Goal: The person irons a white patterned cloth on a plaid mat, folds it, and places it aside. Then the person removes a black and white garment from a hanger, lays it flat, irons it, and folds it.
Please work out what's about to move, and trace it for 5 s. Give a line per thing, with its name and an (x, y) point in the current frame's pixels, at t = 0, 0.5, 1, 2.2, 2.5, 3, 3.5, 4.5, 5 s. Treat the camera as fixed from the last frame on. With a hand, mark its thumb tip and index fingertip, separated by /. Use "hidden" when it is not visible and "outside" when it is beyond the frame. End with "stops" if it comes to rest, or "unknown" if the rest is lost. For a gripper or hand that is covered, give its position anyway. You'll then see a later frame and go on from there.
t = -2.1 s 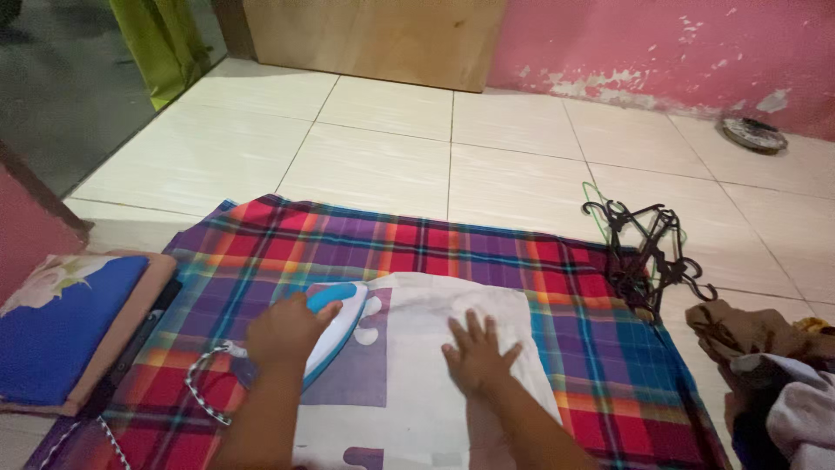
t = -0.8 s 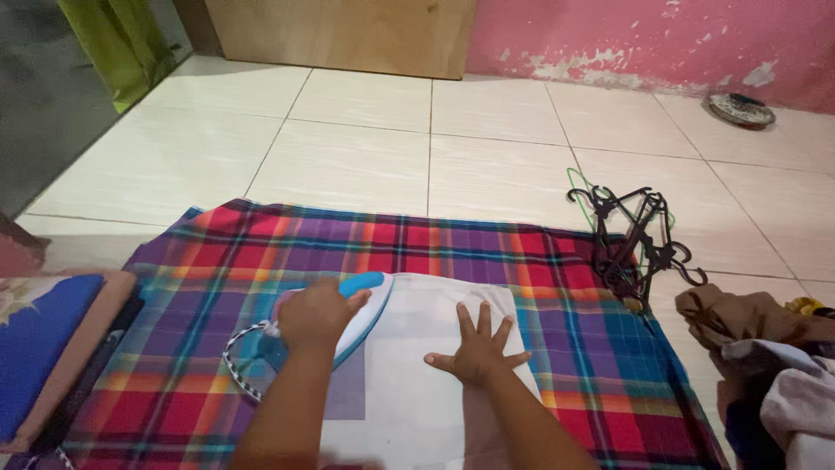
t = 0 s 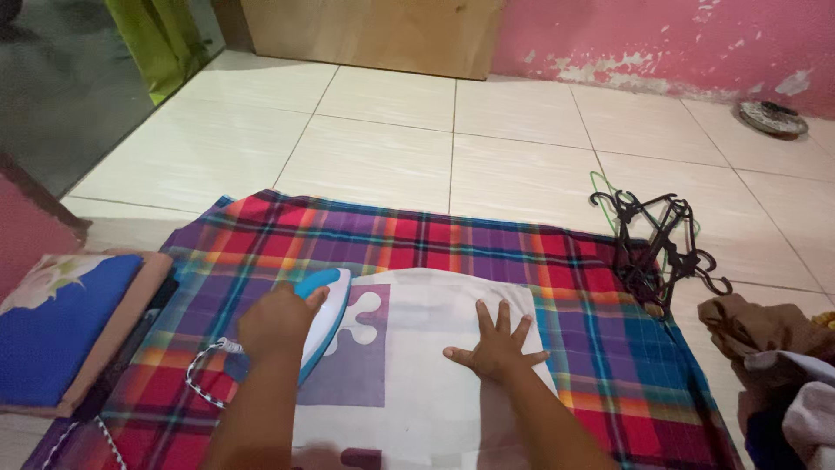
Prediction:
blue and white iron: (303, 326) (253, 365) (157, 326) (113, 407) (124, 412) stops
white cloth with purple pattern: (417, 379) (417, 379) (417, 379) (417, 379) (417, 379) (417, 379) (421, 382) (414, 320) (424, 332)
left hand: (325, 293)/(289, 302) (279, 326)/(237, 339) (178, 340)/(157, 344) (144, 464)/(107, 448) outside (286, 434)/(274, 408) (317, 391)/(294, 389) (180, 299)/(168, 286) (216, 241)/(220, 243)
right hand: (443, 355)/(480, 306) (446, 351)/(479, 309) (333, 380)/(357, 330) outside/(230, 429) outside/(309, 413) (509, 406)/(535, 387) (528, 382)/(526, 403) (655, 282)/(663, 290) (652, 249)/(642, 244)

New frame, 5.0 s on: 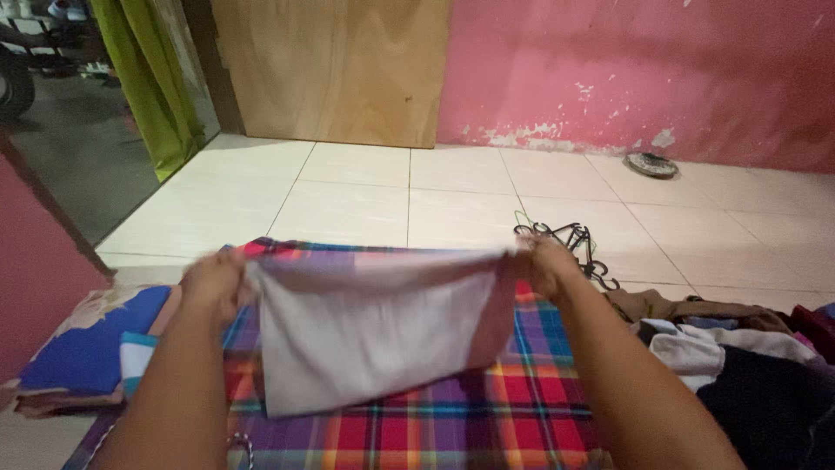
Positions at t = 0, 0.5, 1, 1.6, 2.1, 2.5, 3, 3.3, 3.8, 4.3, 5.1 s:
white cloth with purple pattern: (385, 324) (377, 175) (377, 352) (382, 356) (383, 372) (380, 368) (383, 356) (389, 358) (382, 383) (381, 417) (384, 421)
left hand: (242, 257)/(244, 259) (203, 165)/(204, 156) (260, 420)/(257, 424) (239, 445)/(250, 427) (252, 455)/(251, 449) (293, 370)/(294, 370) (304, 330)/(291, 327) (295, 310)/(297, 328) (257, 363)/(258, 362) (251, 415)/(245, 417) (343, 417)/(321, 392)
right hand: (515, 242)/(512, 242) (545, 166)/(550, 166) (490, 413)/(489, 399) (511, 410)/(512, 403) (514, 440)/(522, 439) (475, 349)/(480, 351) (466, 307)/(472, 312) (471, 299)/(472, 307) (498, 333)/(499, 337) (510, 393)/(508, 395) (431, 414)/(440, 387)

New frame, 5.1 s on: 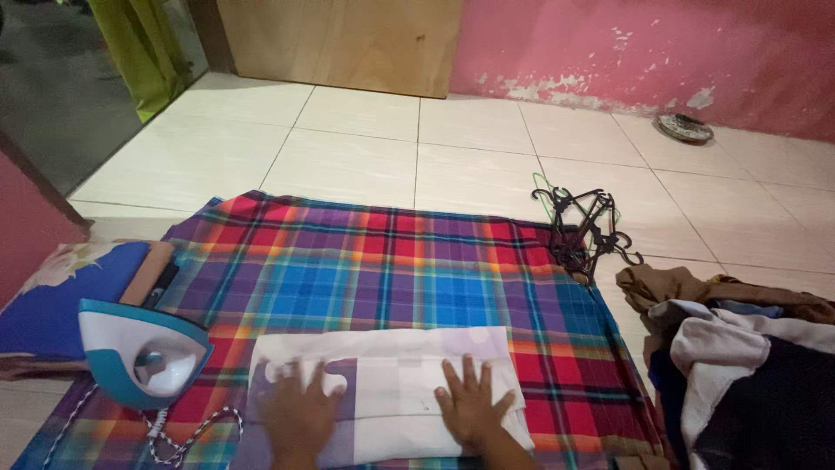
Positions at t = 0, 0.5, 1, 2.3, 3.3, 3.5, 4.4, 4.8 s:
white cloth with purple pattern: (385, 396) (384, 396) (341, 395) (291, 399) (407, 359) (412, 376) (424, 382) (395, 382)
left hand: (341, 390)/(318, 362) (307, 396)/(278, 370) (374, 369)/(378, 379) (248, 405)/(234, 391) (347, 370)/(365, 424) (384, 376)/(375, 359) (378, 381)/(376, 355) (327, 385)/(316, 358)
right hand: (436, 392)/(446, 363) (488, 384)/(513, 389) (375, 402)/(382, 381) (325, 400)/(334, 391) (419, 357)/(417, 345) (428, 379)/(419, 364) (480, 384)/(475, 370) (452, 380)/(462, 362)

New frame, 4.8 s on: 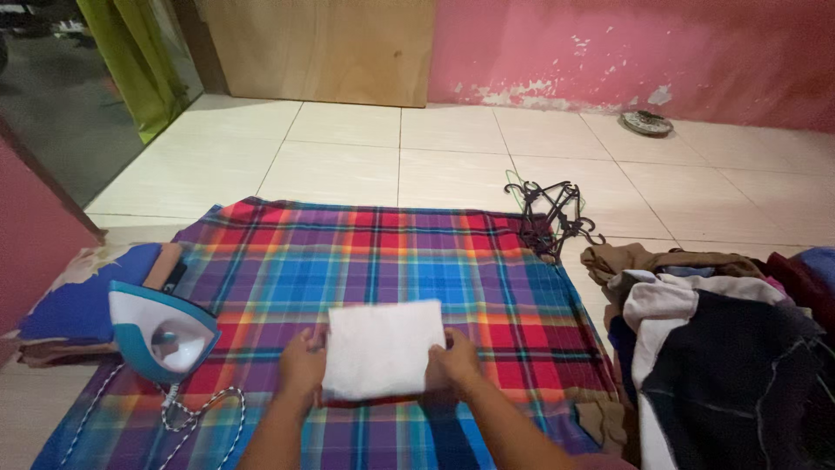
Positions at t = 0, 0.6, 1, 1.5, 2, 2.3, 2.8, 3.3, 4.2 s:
white cloth with purple pattern: (382, 350) (387, 359) (387, 359) (381, 374) (290, 332) (69, 266) outside (59, 297) (98, 281)
left hand: (322, 353)/(311, 332) (391, 363)/(390, 335) (373, 363)/(348, 341) (357, 370)/(353, 371) (256, 338)/(251, 320) (15, 287)/(2, 265) outside (47, 324)/(33, 336) (76, 246)/(54, 231)
right hand: (432, 344)/(442, 330) (394, 362)/(398, 337) (399, 358)/(415, 330) (416, 360)/(428, 354) (333, 311)/(337, 304) (206, 244)/(219, 232) (192, 276)/(191, 262) (179, 280)/(168, 259) (236, 275)/(239, 246)

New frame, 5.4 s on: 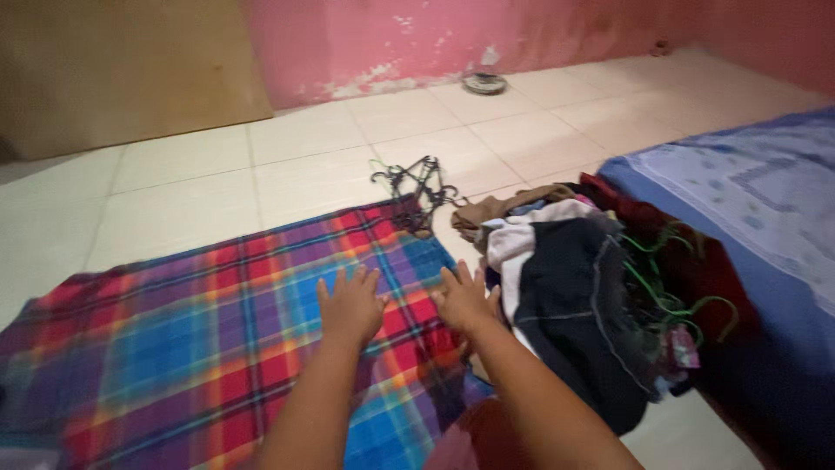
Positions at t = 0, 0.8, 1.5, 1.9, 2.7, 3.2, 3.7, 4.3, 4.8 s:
black and white garment: (568, 307) (572, 319) (467, 268) (362, 295) (261, 380) (268, 387) (135, 319) (230, 404) (225, 407)
green wire hanger: (629, 281) (644, 275) (537, 238) (429, 224) (283, 268) (237, 299) (60, 210) (246, 355) (253, 347)
left hand: (386, 298)/(374, 269) (522, 303)/(519, 273) (427, 262)/(405, 221) (314, 246)/(274, 207) (181, 331)/(161, 323) (148, 364)/(126, 368) outside (197, 405)/(171, 394) (162, 412)/(163, 408)
right hand: (434, 298)/(444, 270) (617, 290)/(630, 285) (476, 238)/(474, 231) (358, 228)/(355, 227) (224, 299)/(187, 271) (342, 322)/(359, 281) (305, 199)/(309, 184) (268, 339)/(286, 324) (288, 307)/(297, 318)

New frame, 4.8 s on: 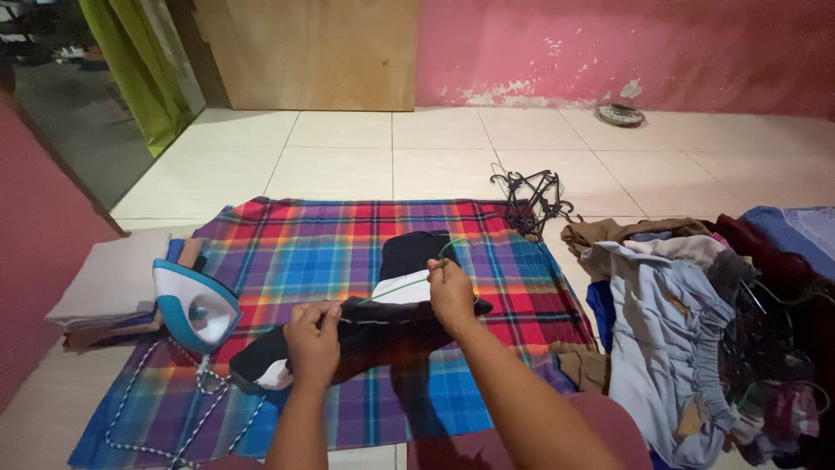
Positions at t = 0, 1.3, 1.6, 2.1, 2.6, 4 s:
black and white garment: (378, 320) (381, 311) (378, 315) (405, 318) stops
green wire hanger: (411, 281) (415, 271) (418, 247) (408, 240) (446, 225) (516, 202)
left hand: (336, 308)/(335, 306) (311, 308)/(317, 301) (329, 291)/(327, 294) (366, 218)/(343, 193) (397, 254)/(400, 256) (446, 267)/(437, 259)
right hand: (433, 261)/(433, 273) (460, 260)/(452, 274) (471, 237)/(457, 253) (456, 199)/(454, 224) (476, 233)/(484, 232) (504, 279)/(510, 274)

